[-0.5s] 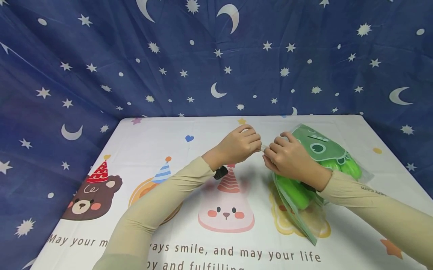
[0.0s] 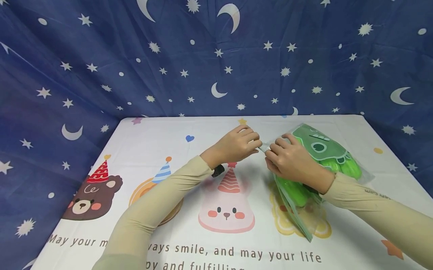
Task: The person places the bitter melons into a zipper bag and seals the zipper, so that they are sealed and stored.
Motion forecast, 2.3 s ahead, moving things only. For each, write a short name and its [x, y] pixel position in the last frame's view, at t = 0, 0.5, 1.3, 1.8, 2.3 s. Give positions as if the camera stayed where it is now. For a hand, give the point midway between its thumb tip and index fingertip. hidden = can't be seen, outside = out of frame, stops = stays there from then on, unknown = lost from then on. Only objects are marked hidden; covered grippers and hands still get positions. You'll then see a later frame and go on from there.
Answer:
green printed zipper bag of bitter melons: [312, 170] [311, 169] [308, 164] [303, 158] hidden
left hand: [257, 145] [253, 139] [254, 140] [244, 135] unknown
right hand: [271, 155] [271, 159] [268, 161] [266, 167] unknown

